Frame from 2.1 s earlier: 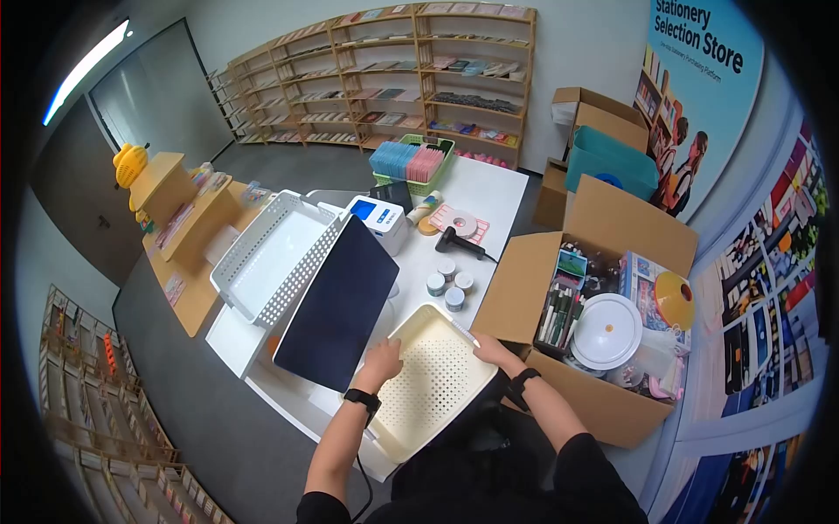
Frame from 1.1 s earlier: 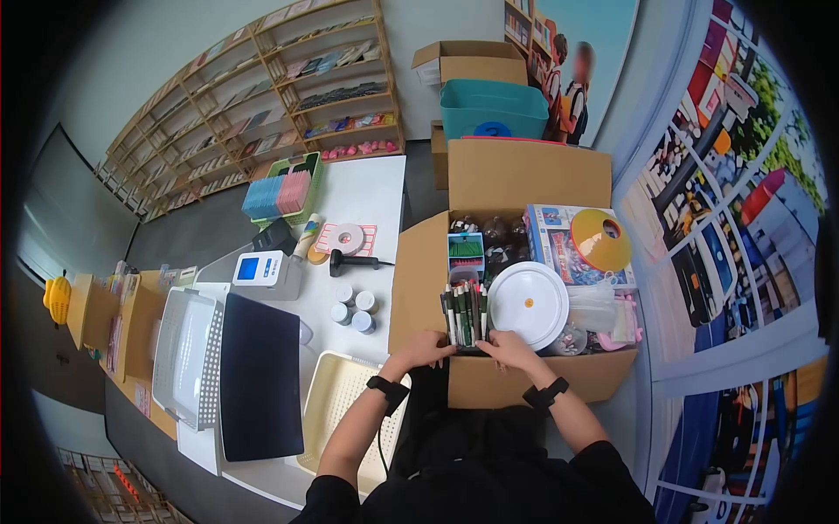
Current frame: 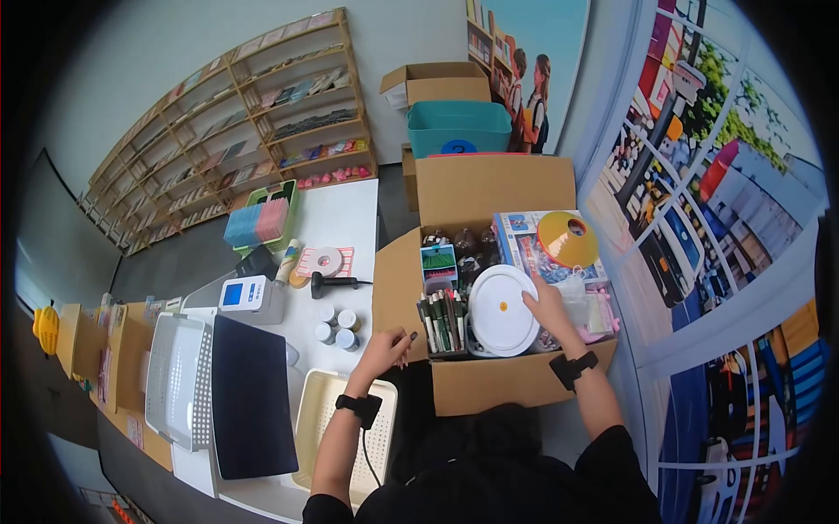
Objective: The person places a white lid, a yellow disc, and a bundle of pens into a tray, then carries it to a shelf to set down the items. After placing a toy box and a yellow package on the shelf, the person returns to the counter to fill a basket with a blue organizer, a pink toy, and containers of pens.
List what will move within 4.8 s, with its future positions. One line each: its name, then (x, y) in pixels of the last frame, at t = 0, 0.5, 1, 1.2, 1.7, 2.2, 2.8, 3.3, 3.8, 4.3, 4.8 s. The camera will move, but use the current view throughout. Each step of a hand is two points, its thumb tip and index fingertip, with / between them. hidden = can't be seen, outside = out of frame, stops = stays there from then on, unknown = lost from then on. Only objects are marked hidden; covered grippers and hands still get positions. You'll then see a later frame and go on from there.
white round lid: (505, 310) (386, 321) (349, 415) (354, 415) (354, 417) (341, 428) stops
yellow disc cone stack: (568, 238) (568, 238) (568, 238) (568, 238) (568, 238) (564, 238) (491, 222) (345, 404) (347, 422) (347, 407) (347, 407)
clear plastic packets: (573, 299) (573, 299) (573, 299) (573, 299) (573, 299) (573, 299) (573, 299) (573, 299) (573, 299) (573, 299) (540, 308)
left hand: (412, 336)/(406, 350) (315, 362)/(317, 363) (361, 438)/(330, 425) (370, 441)/(340, 424) (347, 418)/(334, 415) (345, 373)/(339, 362) (376, 357)/(373, 342) (344, 444)/(327, 438) (352, 446)/(335, 450) (341, 429)/(323, 429) (342, 371)/(339, 361)
right hand: (522, 294)/(532, 290) (404, 309)/(405, 292) (348, 402)/(349, 389) (356, 402)/(363, 390) (402, 339)/(395, 330) (564, 245)/(573, 232) (495, 246)/(504, 236) (359, 419)/(355, 406) (364, 425)/(349, 417) (398, 387)/(385, 374) (540, 310)/(538, 286)

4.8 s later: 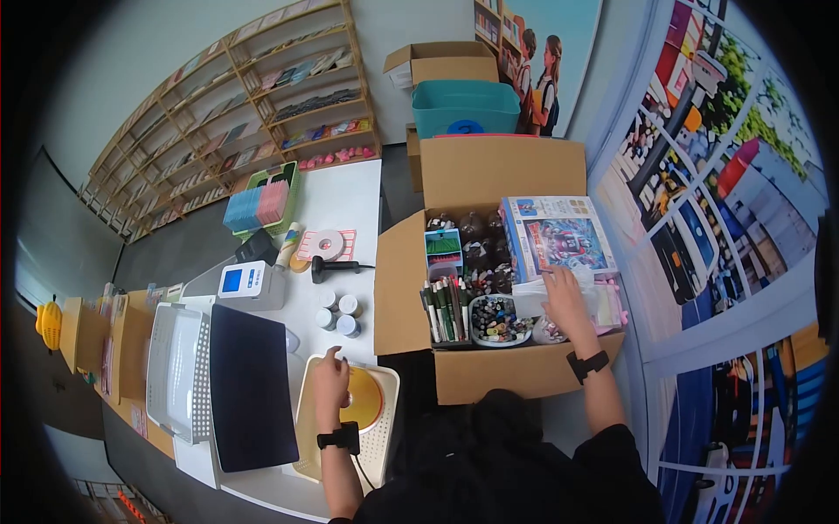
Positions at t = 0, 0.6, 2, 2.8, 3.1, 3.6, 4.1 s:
clear plastic packets: (548, 299) (541, 292) (383, 413) (370, 410) stops
left hand: (342, 361)/(339, 351) (358, 368)/(357, 356) (389, 432)/(378, 430) (408, 322)/(404, 307) (454, 324)/(427, 280) (462, 336)/(427, 295) (469, 339)/(428, 305)
right hand: (548, 301)/(547, 276) (550, 285)/(546, 280) (386, 421)/(371, 409) (529, 282)/(530, 272) (547, 341)/(554, 308) (537, 337)/(545, 301) (475, 312)/(467, 296)

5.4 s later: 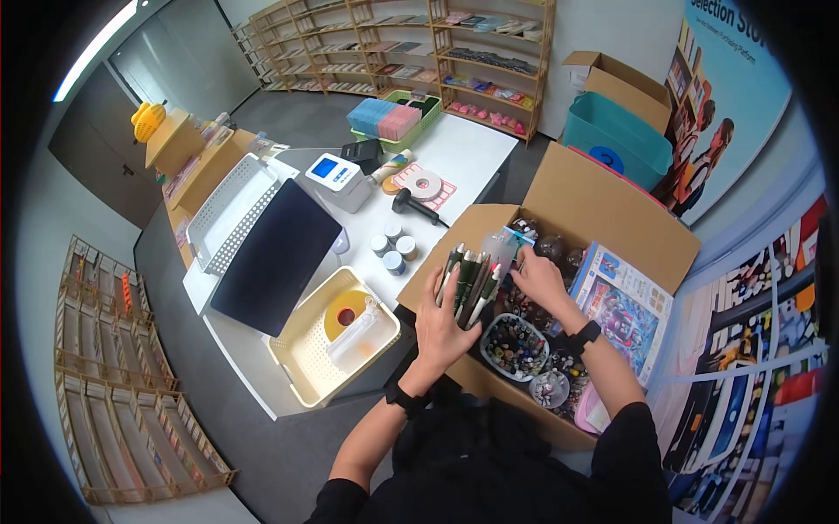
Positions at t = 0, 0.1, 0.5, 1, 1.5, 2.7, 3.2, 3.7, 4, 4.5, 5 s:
cream perforated tray: (333, 337) (333, 337) (333, 337) (333, 337) (333, 337) (333, 337) (333, 337) (334, 338) (331, 337) (340, 347) (347, 361)
black holder full of pens: (467, 288) (470, 290) (468, 290) (396, 284) (256, 347) (272, 360) (273, 368) stops
small translucent gray cup: (499, 250) (501, 249) (502, 263) (464, 241) (363, 280) (305, 336) stops
left hand: (475, 322)/(455, 267) (476, 322)/(459, 270) (475, 322)/(458, 269) (405, 321)/(359, 265) (276, 359)/(227, 342) (298, 365)/(255, 349) (306, 416)/(275, 399) (316, 415)/(314, 412) (318, 403)/(331, 404) (312, 397)/(333, 404) (321, 410)/(332, 403)
right hand: (512, 275)/(518, 257) (506, 262)/(517, 237) (504, 265)/(513, 264) (470, 251)/(479, 252) (371, 285)/(380, 282) (313, 337)/(307, 332) (365, 285)/(367, 273) (371, 292)/(371, 275) (355, 270)/(349, 262) (365, 279)/(365, 279) (367, 291)/(365, 293)

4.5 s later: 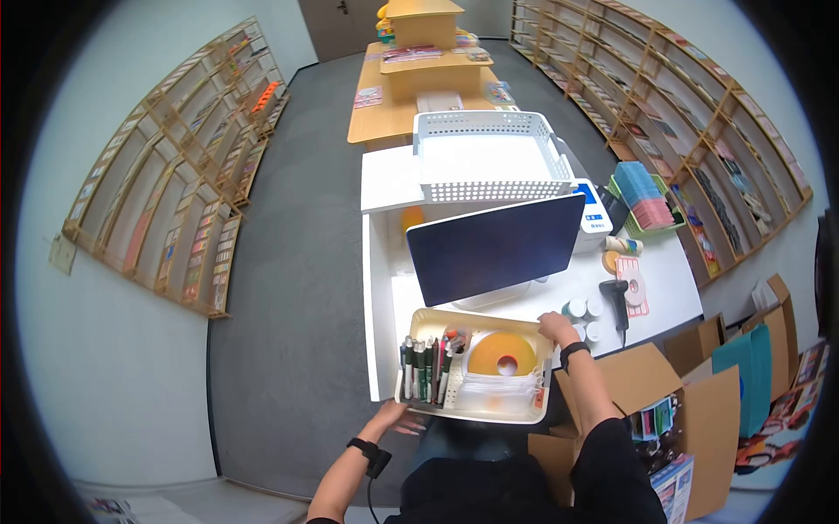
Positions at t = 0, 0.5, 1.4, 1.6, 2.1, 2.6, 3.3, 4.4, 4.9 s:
cream perforated tray: (476, 367) (475, 388) (431, 469) (397, 471) (306, 440) (275, 379) (282, 213) (366, 139) (371, 134)
left hand: (414, 392)/(419, 403) (415, 412)/(423, 407) (357, 468)/(376, 446) (335, 456)/(350, 450) (252, 451)/(267, 451) (236, 408)/(248, 410) (235, 222)/(246, 230) (330, 135)/(335, 137) (341, 122)/(344, 127)
right hand: (542, 328)/(539, 325) (541, 344)/(534, 340) (525, 478)/(524, 479) (483, 483)/(480, 486) (357, 416)/(357, 408) (299, 331)/(297, 325) (318, 177)/(319, 169) (399, 120)/(403, 115) (400, 118)/(405, 112)

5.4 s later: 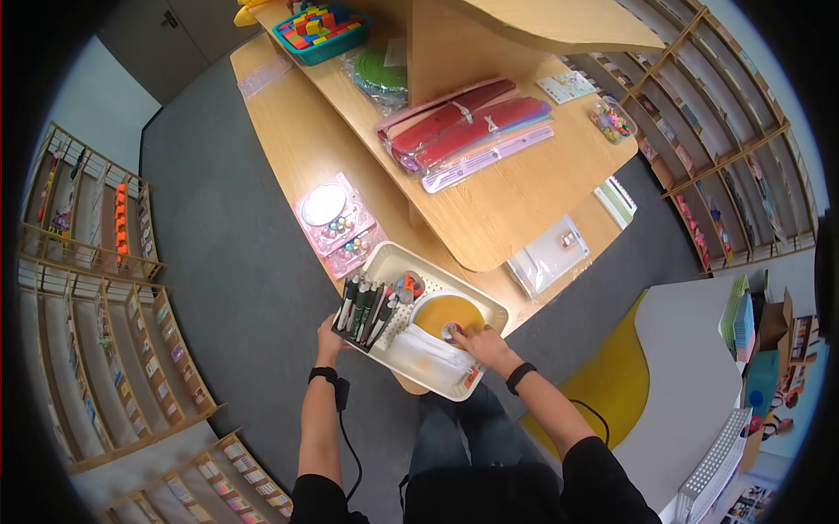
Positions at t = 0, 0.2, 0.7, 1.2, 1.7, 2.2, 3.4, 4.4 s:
black holder full of pens: (364, 312) (364, 312) (364, 312) (373, 307) (391, 356) (560, 241) (613, 127) (619, 123)
left hand: (343, 318)/(345, 314) (345, 335)/(339, 320) (364, 350)/(320, 312) (382, 333)/(338, 286) (390, 395)/(360, 309) (577, 301)/(636, 167) (466, 227)/(445, 181) (483, 170)/(498, 132)
right hand: (469, 345)/(457, 334) (470, 350)/(460, 336) (494, 356)/(488, 345) (508, 360)/(502, 346) (496, 359)/(479, 306) (569, 301)/(568, 212) (618, 146)/(643, 129) (623, 142)/(647, 127)

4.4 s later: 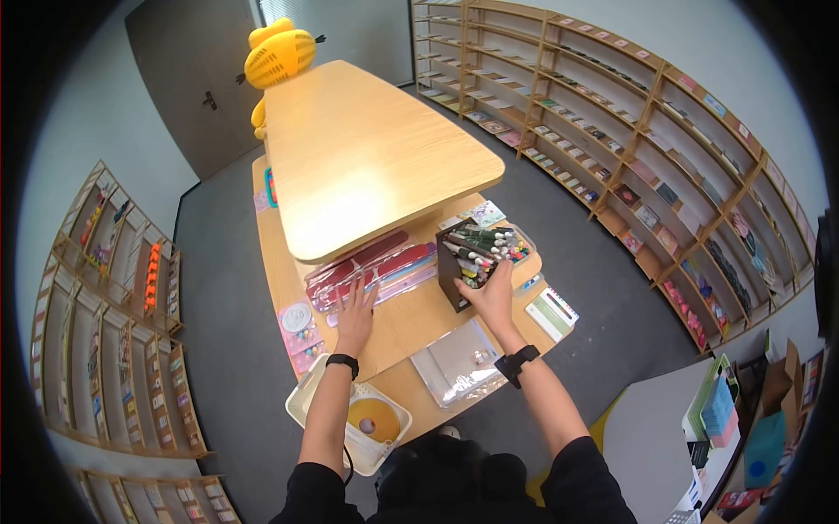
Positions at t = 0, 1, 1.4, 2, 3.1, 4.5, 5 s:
white round lid: hidden (358, 422) (358, 422) hidden (363, 432) (209, 370) (217, 327)
yellow disc cone stack: (372, 421) (372, 421) (371, 426) (367, 433) (393, 443) (224, 367) (230, 325)
black holder full of pens: (473, 261) (445, 270) stops
left hand: (366, 311)/(375, 283) (309, 422)/(300, 414) (302, 420)/(295, 406) (333, 433)/(340, 425) (353, 429)/(350, 425) (197, 363)/(208, 361) (201, 316)/(209, 315)
right hand: (459, 283)/(494, 261) (373, 443)/(372, 433) (372, 444)/(375, 441) (373, 449)/(373, 445) (390, 468)/(398, 461) (206, 388)/(217, 375) (226, 327)/(243, 323)

